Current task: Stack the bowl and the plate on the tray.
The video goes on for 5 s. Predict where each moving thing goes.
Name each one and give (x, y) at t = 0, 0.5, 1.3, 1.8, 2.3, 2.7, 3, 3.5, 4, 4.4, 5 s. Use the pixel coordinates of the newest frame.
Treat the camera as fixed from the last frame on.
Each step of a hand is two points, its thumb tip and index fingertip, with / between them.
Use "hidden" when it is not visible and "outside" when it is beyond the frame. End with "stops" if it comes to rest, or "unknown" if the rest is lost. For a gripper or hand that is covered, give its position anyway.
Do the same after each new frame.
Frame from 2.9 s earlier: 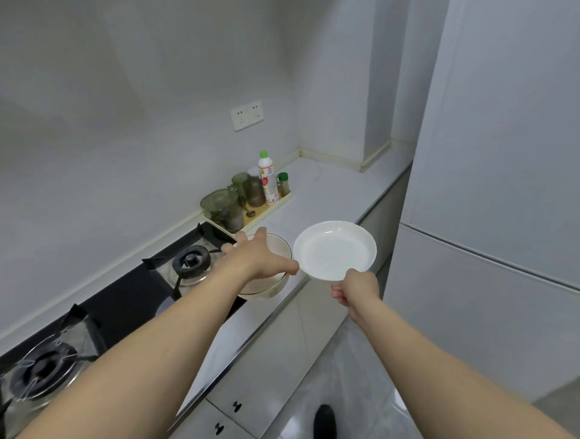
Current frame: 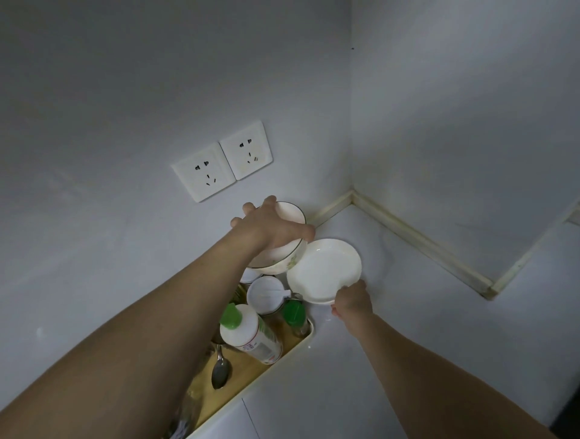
white plate: (324, 271) (315, 266) (313, 266) (313, 266) (313, 266) (313, 266) (313, 266) (313, 266) (313, 266) hidden hidden
large dark-rimmed bowl: (275, 238) (278, 233) (306, 233) (313, 251) (315, 259) (314, 259) stops
left hand: (310, 234)/(274, 197) (310, 227)/(278, 195) (340, 233)/(308, 203) (339, 266)/(326, 224) (340, 278)/(331, 230) (338, 279)/(330, 228) (338, 279)/(330, 227) (337, 269)/(325, 221) (266, 233)/(253, 190) (83, 289)/(32, 242) unknown
right hand: (339, 289)/(349, 285) (330, 279)/(346, 266) (345, 299)/(365, 254) (346, 329)/(363, 270) (346, 329)/(362, 267) (346, 328)/(361, 266) (347, 328)/(361, 266) (346, 301)/(368, 266) (308, 232)/(331, 197) (179, 250)/(187, 191) outside

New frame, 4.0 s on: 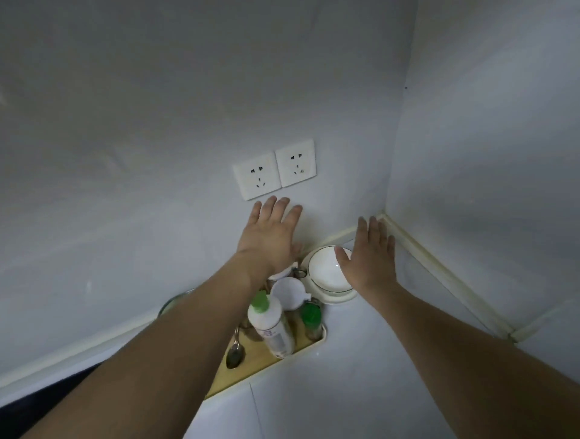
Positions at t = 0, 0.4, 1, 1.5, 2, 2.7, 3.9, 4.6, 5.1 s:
left hand: (303, 237)/(298, 198) (159, 250)/(133, 207) outside unknown
right hand: (339, 244)/(365, 217) (234, 235)/(249, 189) outside unknown

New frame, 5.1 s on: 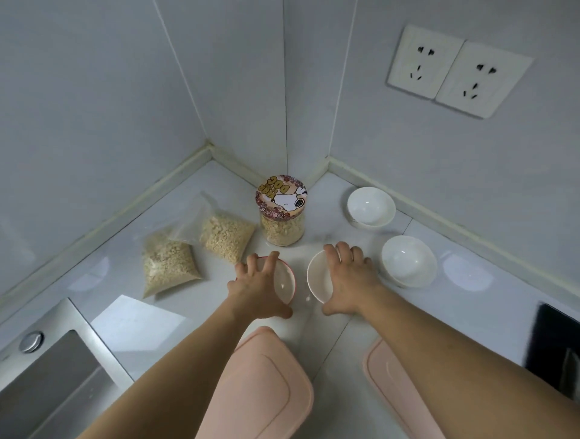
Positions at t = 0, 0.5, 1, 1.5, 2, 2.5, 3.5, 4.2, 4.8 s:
red-rimmed bowl: (270, 281) (352, 257) outside outside hidden hidden hidden hidden hidden
white bowl with patterned outside: (333, 276) (446, 292) outside hidden hidden hidden hidden hidden hidden
left hand: (292, 314)/(275, 251) (369, 300)/(361, 222) outside unknown
right hand: (321, 308)/(327, 246) (420, 327)/(452, 247) outside unknown

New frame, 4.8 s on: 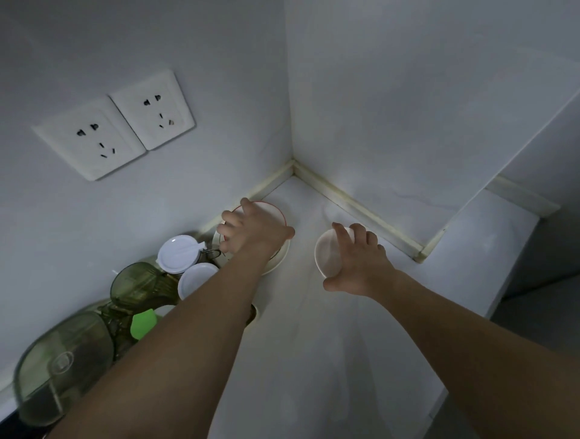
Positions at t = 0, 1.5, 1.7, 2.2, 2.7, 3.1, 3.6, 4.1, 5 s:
red-rimmed bowl: (259, 227) (252, 238) (252, 238) (252, 238) (252, 238) (252, 238) (252, 238) hidden hidden
white bowl with patterned outside: (339, 253) (269, 218) (252, 227) (246, 233) (249, 237) (249, 237) (249, 237) hidden hidden
left hand: (291, 231)/(247, 207) (203, 229)/(200, 193) (190, 231)/(179, 200) (188, 237)/(179, 210) (151, 236)/(146, 215) outside unknown
right hand: (323, 284)/(335, 221) (257, 250)/(260, 186) (239, 255)/(243, 195) (229, 267)/(238, 206) (217, 257)/(231, 190) (99, 267)/(107, 189) outside unknown

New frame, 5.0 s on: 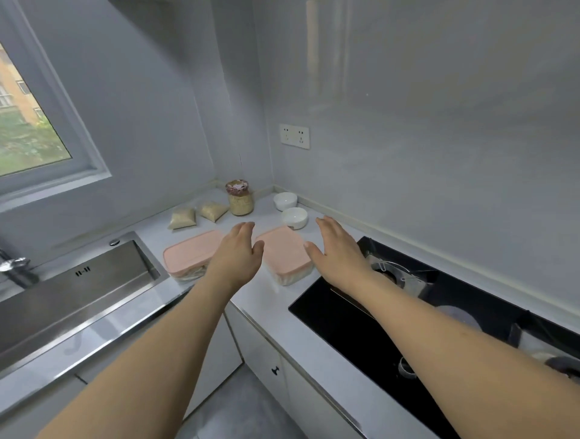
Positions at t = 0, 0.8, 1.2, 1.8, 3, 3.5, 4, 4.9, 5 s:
small white bowl: (285, 200) (285, 200) (285, 200) (285, 200) (280, 197) (293, 182) (345, 196) outside outside
small white bowl: (295, 217) (295, 217) (295, 217) (295, 217) (301, 207) (314, 195) (373, 232) outside outside
left hand: (259, 238)/(251, 221) (257, 184)/(257, 174) (257, 178)/(259, 168) (273, 189)/(277, 176) (280, 207)/(286, 186) (288, 193)/(302, 168) (332, 215)/(366, 179) outside outside
right hand: (308, 240)/(317, 217) (283, 190)/(297, 182) (272, 183)/(288, 175) (280, 198)/(300, 190) (284, 211)/(308, 197) (295, 201)/(323, 181) (339, 236)/(392, 208) outside unknown

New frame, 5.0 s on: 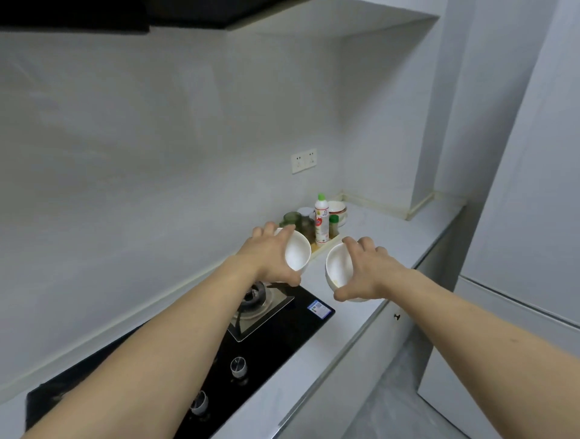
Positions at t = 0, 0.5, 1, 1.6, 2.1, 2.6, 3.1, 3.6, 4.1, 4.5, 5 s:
small white bowl: (288, 252) (315, 192) (326, 162) (342, 174) (336, 197) (334, 202) (331, 203) (331, 203) (331, 203) (331, 203) hidden
small white bowl: (351, 271) (364, 209) (373, 191) (379, 185) (375, 197) (371, 202) (353, 184) (332, 189) stops
left hand: (297, 280)/(293, 223) (324, 211)/(315, 173) (336, 174)/(323, 147) (354, 179)/(339, 165) (348, 200)/(335, 190) (347, 206)/(331, 195) (331, 194)/(325, 185) (317, 196)/(310, 190) (317, 202)/(308, 196) (306, 194)/(295, 188) (264, 201)/(247, 199)
right hand: (335, 295)/(344, 238) (354, 226)/(359, 189) (364, 203)/(368, 175) (371, 194)/(374, 175) (368, 204)/(371, 189) (365, 209)/(367, 195) (347, 193)/(347, 177) (327, 198)/(327, 184) (325, 203)/(327, 188) (322, 187)/(324, 177) (288, 185)/(281, 173)

